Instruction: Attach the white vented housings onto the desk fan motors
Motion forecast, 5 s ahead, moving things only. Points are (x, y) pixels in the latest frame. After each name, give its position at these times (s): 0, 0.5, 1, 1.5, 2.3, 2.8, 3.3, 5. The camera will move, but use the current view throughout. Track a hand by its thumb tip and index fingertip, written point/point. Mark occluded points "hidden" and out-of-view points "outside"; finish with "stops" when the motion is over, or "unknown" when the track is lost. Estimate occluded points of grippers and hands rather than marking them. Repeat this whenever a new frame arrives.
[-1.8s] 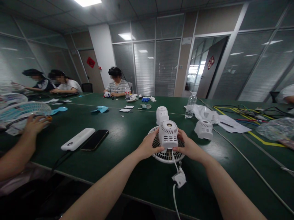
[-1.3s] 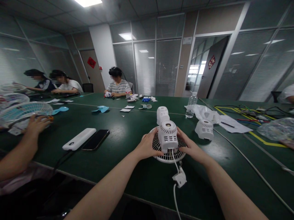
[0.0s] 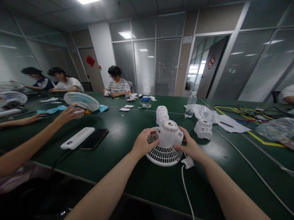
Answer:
white desk fan grille with motor and cord: (164, 150) (161, 153) (161, 153) (164, 144) (165, 144) (162, 144) (174, 159) (228, 166)
white vented motor housing: (170, 133) (166, 136) (166, 136) (170, 132) (167, 133) (169, 132) (186, 147) (237, 121)
left hand: (159, 141)/(157, 132) (160, 145)/(158, 129) (159, 145)/(160, 130) (159, 144)/(159, 135) (154, 138)/(156, 135) (146, 130)/(148, 134) (141, 130)/(142, 133) (142, 131)/(143, 134)
right hand: (176, 145)/(177, 127) (173, 146)/(174, 127) (173, 149)/(174, 131) (173, 142)/(177, 131) (179, 137)/(177, 133) (171, 144)/(178, 127) (188, 163)/(198, 141) (234, 132)/(266, 119)

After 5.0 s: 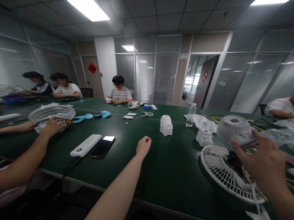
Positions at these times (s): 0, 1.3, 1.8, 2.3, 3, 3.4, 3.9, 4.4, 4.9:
white desk fan grille with motor and cord: (231, 173) (231, 173) (196, 162) (168, 146) (170, 145) (170, 146) (170, 145) (172, 146) (175, 146)
white vented motor housing: (235, 132) (207, 134) stops
white vented motor housing: (166, 125) (166, 125) (166, 125) (166, 125) (165, 122) (169, 121) (168, 120) (186, 130) (180, 132)
left hand: (151, 139)/(151, 142) (151, 139)/(152, 142) (154, 141)/(155, 142) (160, 142)/(158, 135) (163, 148)/(162, 136) (163, 148)/(162, 137) (164, 153)/(162, 136) unknown

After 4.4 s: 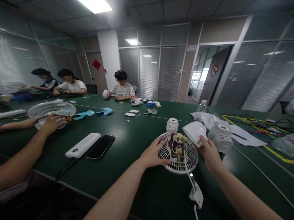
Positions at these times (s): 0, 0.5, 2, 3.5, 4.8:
white desk fan grille with motor and cord: (179, 153) (182, 155) (183, 158) (182, 155) (180, 155)
white vented motor housing: (195, 133) (188, 136) (183, 143) (182, 142) (180, 140)
right hand: (200, 136)/(199, 137) (191, 145)/(196, 138) (191, 156)/(189, 138) (188, 155)/(190, 137) (188, 154)/(189, 137)

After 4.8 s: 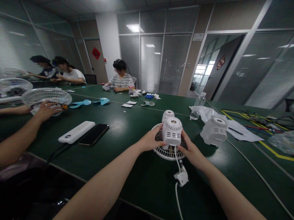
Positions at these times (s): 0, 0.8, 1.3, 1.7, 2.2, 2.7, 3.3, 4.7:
white desk fan grille with motor and cord: (169, 144) (171, 146) (171, 145) (171, 145) (171, 145) (167, 148) (163, 152) (163, 153)
right hand: (178, 144)/(181, 128) (180, 152)/(182, 128) (180, 148)/(181, 128) (179, 148)/(181, 129) (179, 148)/(180, 128) (183, 143)/(185, 132) (178, 146)/(181, 129) (177, 149)/(180, 130)

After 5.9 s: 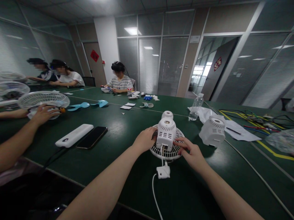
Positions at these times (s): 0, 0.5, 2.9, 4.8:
white desk fan grille with motor and cord: (166, 145) (165, 145) (246, 188) hidden
white vented motor housing: (166, 133) (171, 134) (269, 133) (216, 126)
left hand: (156, 136)/(159, 130) (158, 135)/(154, 141) (145, 127)/(145, 133) (147, 129)/(148, 133)
right hand: (182, 150)/(176, 140) (172, 149)/(180, 131) (258, 144)/outside unknown

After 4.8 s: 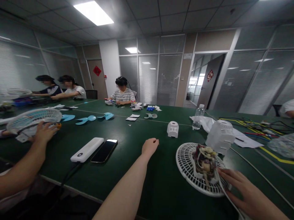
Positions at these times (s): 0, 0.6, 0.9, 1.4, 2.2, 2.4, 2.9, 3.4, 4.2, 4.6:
white desk fan grille with motor and cord: hidden (172, 153) (172, 153) (173, 152) (173, 152) (173, 152) (173, 152) (173, 152) (174, 152) (179, 153)
white vented motor housing: (173, 129) (173, 129) (172, 127) (173, 127) (183, 126) (179, 126) (178, 125) (177, 127) (192, 135) (189, 137)
left hand: (158, 140)/(159, 144) (158, 138)/(160, 135) (159, 138)/(161, 135) (159, 137)/(161, 135) (159, 138)/(161, 136) (159, 138)/(161, 135) (159, 137)/(162, 135) (159, 138)/(162, 136) (163, 139)/(165, 139) (168, 139)/(169, 132)

